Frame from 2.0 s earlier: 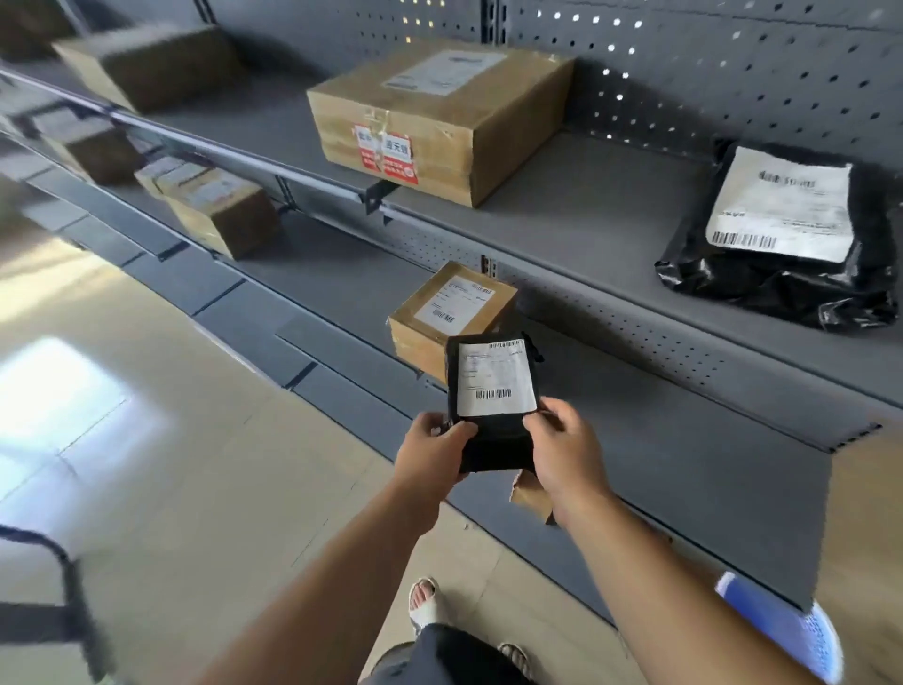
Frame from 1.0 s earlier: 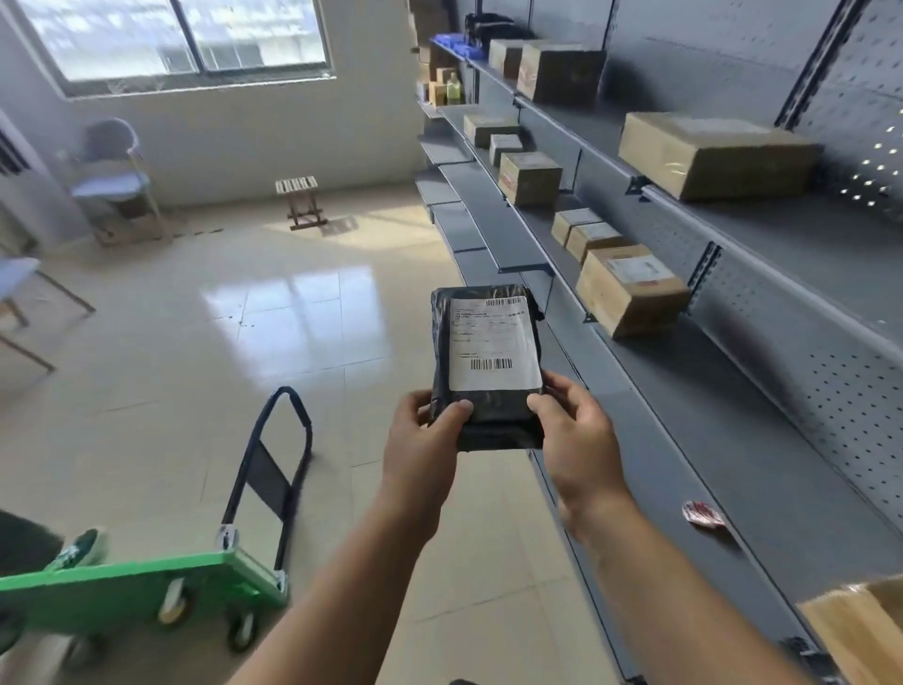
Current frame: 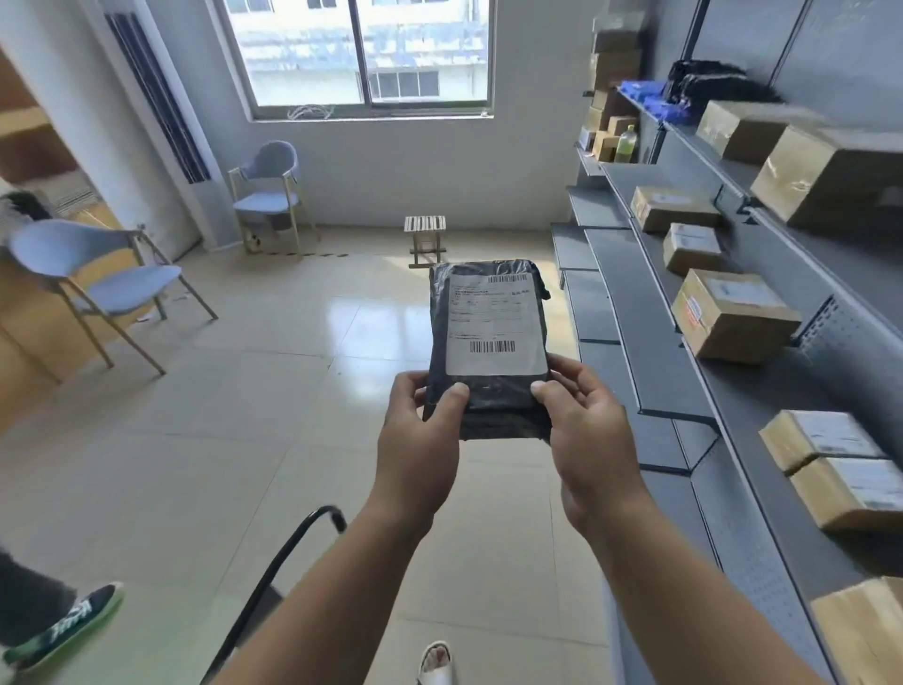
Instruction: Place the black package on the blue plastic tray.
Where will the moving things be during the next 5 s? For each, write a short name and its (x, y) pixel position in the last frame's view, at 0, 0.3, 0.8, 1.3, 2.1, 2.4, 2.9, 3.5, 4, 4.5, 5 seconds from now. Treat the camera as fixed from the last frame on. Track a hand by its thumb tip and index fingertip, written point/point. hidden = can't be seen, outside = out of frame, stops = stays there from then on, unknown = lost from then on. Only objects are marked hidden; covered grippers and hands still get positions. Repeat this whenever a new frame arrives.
small black package with white label: (490, 347) (481, 244) (510, 167) (506, 117) (565, 77) (606, 56) (675, 49) (722, 63) (728, 73) (718, 69) (718, 70)
left hand: (460, 386)/(454, 379) (452, 259)/(452, 261) (493, 173)/(492, 177) (495, 119)/(491, 127) (548, 76)/(549, 82) (589, 56)/(590, 61) (648, 43)/(652, 50) (693, 48)/(689, 46) (695, 56)/(696, 62) (680, 56)/(691, 51) (666, 52)/(675, 49)
right hand: (540, 386)/(538, 359) (514, 264)/(511, 240) (533, 175)/(533, 164) (526, 121)/(524, 114) (571, 75)/(573, 68) (609, 56)/(613, 49) (661, 46)/(675, 38) (691, 51)/(717, 48) (699, 61)/(723, 55) (686, 62)/(709, 52) (670, 67)/(691, 56)

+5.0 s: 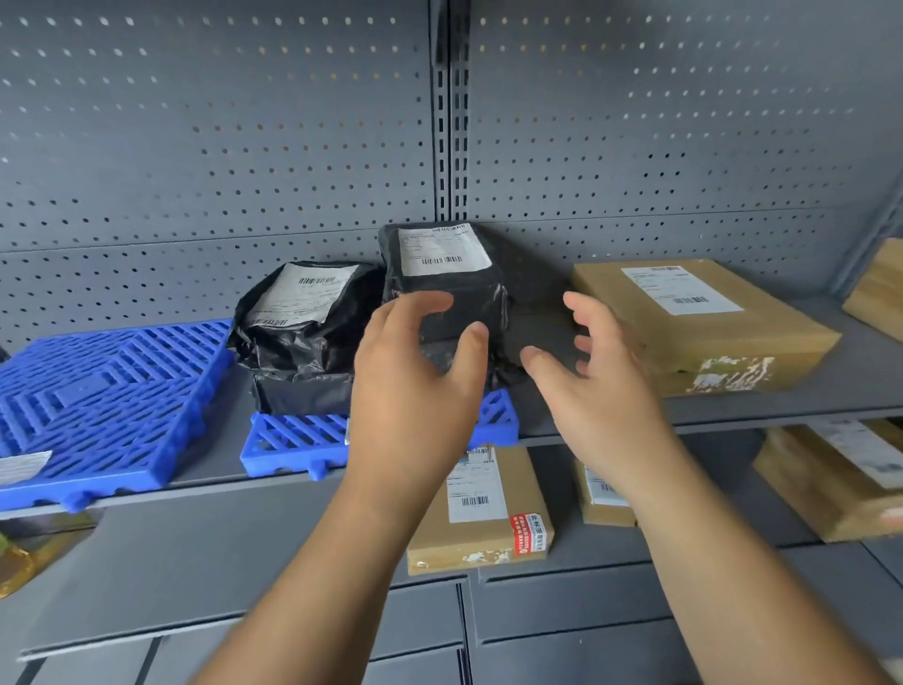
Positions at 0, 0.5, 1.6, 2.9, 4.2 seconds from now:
left hand: (474, 323)/(454, 297) outside/(897, 384) outside outside outside
right hand: (530, 344)/(563, 287) outside outside outside outside

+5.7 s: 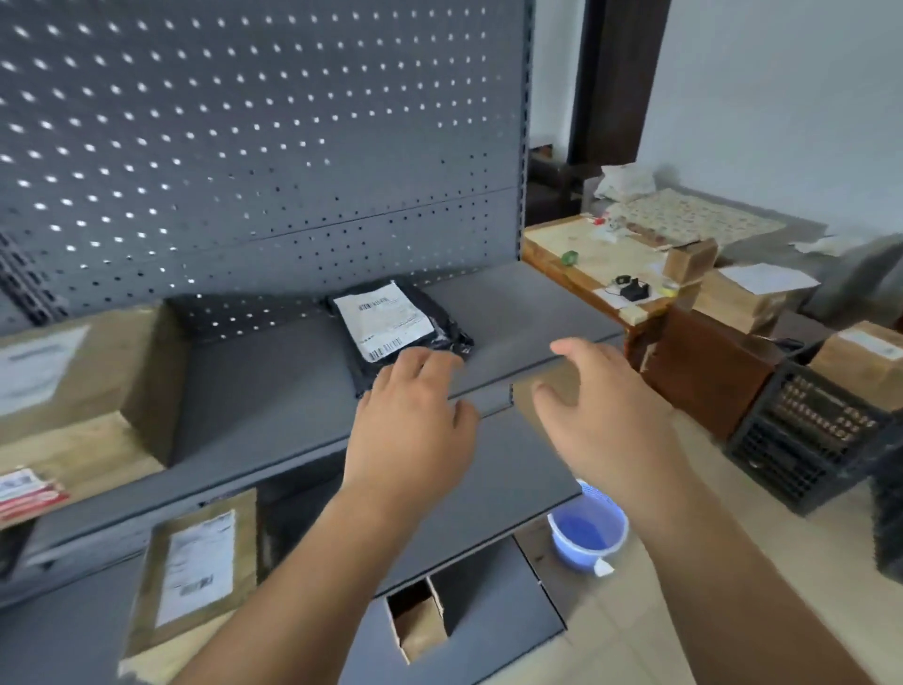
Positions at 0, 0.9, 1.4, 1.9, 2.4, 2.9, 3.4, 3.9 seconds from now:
larger crinkled black package with white label: (392, 331) (396, 335) (404, 342) (309, 360) outside hidden hidden hidden
left hand: (456, 400)/(453, 362) (364, 326)/(355, 328) (375, 329)/(356, 317) (266, 356)/(210, 335) outside unknown
right hand: (541, 382)/(553, 343) (411, 305)/(419, 285) (421, 319)/(416, 298) (337, 338)/(323, 312) outside unknown

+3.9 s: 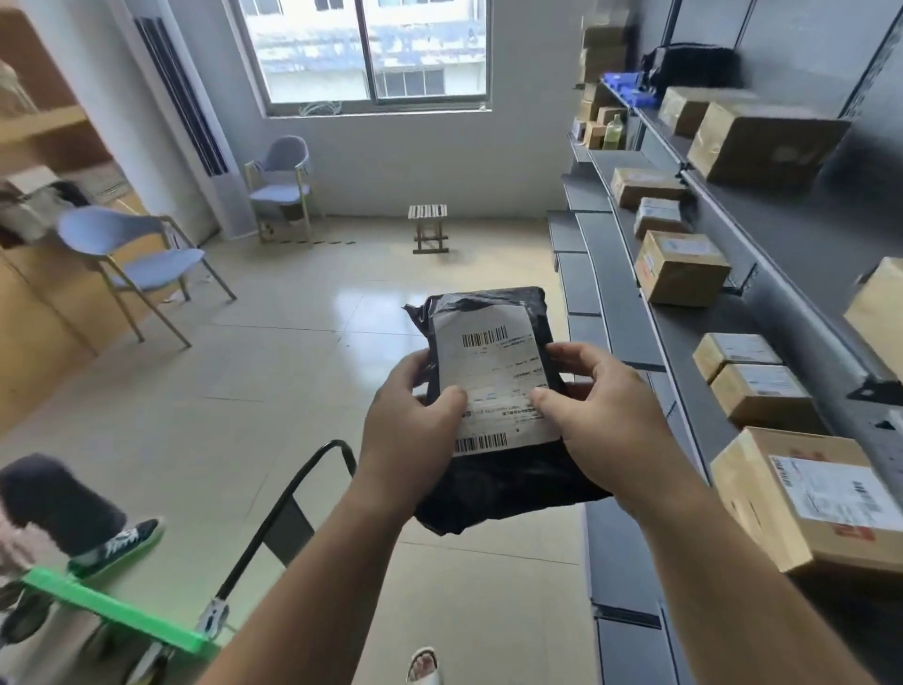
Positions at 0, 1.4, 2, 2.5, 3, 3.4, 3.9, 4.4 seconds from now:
larger crinkled black package with white label: (494, 404) (480, 159) (475, 126) (498, 108) (508, 97) (523, 83) (574, 71) (623, 54)
left hand: (454, 393)/(448, 349) (465, 146)/(465, 133) (463, 113)/(466, 98) (489, 96)/(492, 85) (501, 86)/(503, 75) (516, 72)/(517, 64) (566, 60)/(572, 51) (618, 46)/(623, 37)
right hand: (533, 385)/(544, 344) (495, 145)/(497, 133) (487, 116)/(493, 108) (509, 99)/(513, 93) (518, 87)/(521, 81) (533, 75)/(538, 69) (581, 63)/(589, 57) (625, 41)/(639, 35)

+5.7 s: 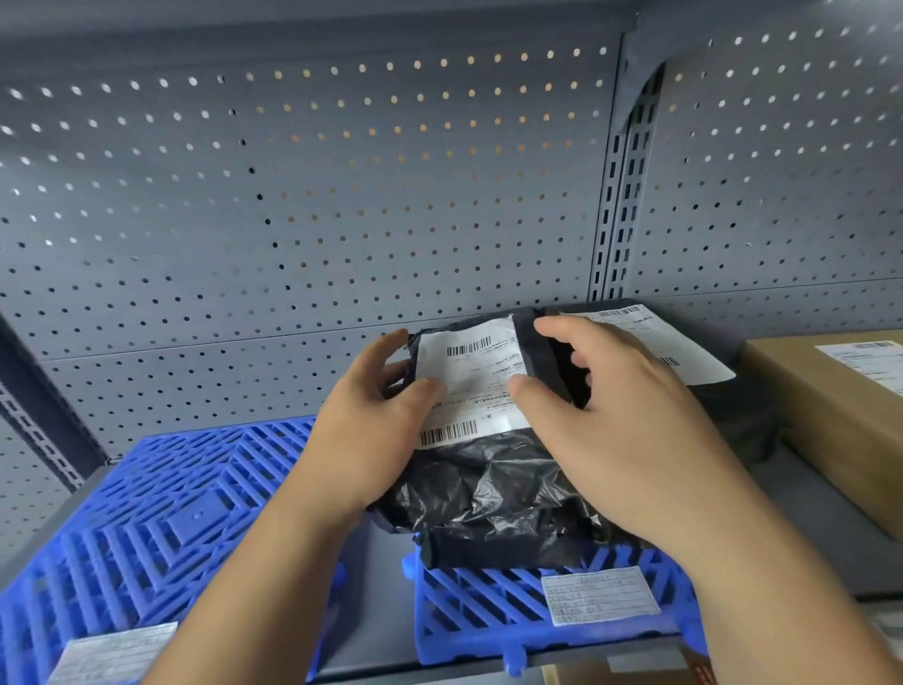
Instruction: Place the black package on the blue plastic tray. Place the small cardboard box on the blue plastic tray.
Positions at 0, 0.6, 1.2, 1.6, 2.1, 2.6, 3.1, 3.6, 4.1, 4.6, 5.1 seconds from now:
left hand: (432, 376)/(410, 321) (443, 377)/(417, 325) (492, 452)/(457, 372) (666, 664)/(625, 537) outside unknown
right hand: (515, 375)/(529, 309) (583, 395)/(577, 324) (688, 448)/(670, 384) outside/(862, 582) unknown

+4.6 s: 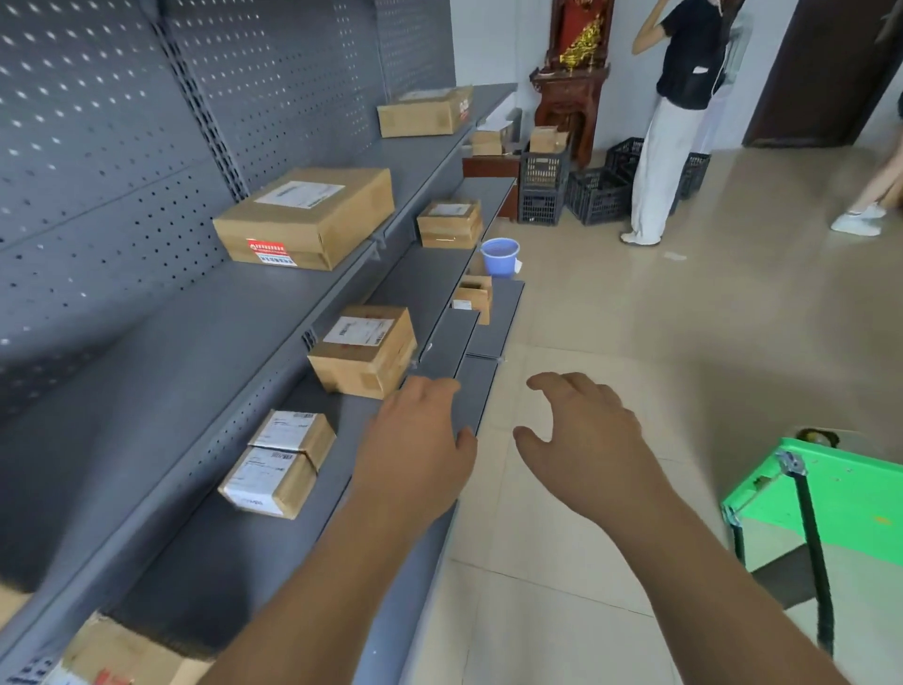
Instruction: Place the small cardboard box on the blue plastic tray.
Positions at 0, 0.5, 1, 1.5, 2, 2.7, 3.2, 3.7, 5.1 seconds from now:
small cardboard box with white label: (267, 483) (267, 483) (267, 483) (267, 483) (265, 475) (266, 483) (272, 500) (278, 552) hidden
small cardboard box with white label: (292, 438) (292, 438) (292, 438) (292, 438) (288, 433) (303, 426) (312, 428) (292, 465) hidden
left hand: (463, 419)/(454, 374) (380, 384)/(371, 377) (331, 427)/(316, 417) (325, 452)/(298, 451) (292, 454)/(263, 461) (305, 458)/(268, 460) (308, 463)/(270, 471) (321, 495)/(269, 509) unknown
right hand: (521, 425)/(528, 379) (412, 362)/(414, 336) (336, 383)/(332, 370) (325, 414)/(317, 410) (294, 442)/(284, 427) (317, 446)/(294, 424) (322, 435)/(299, 420) (316, 461)/(276, 458) unknown

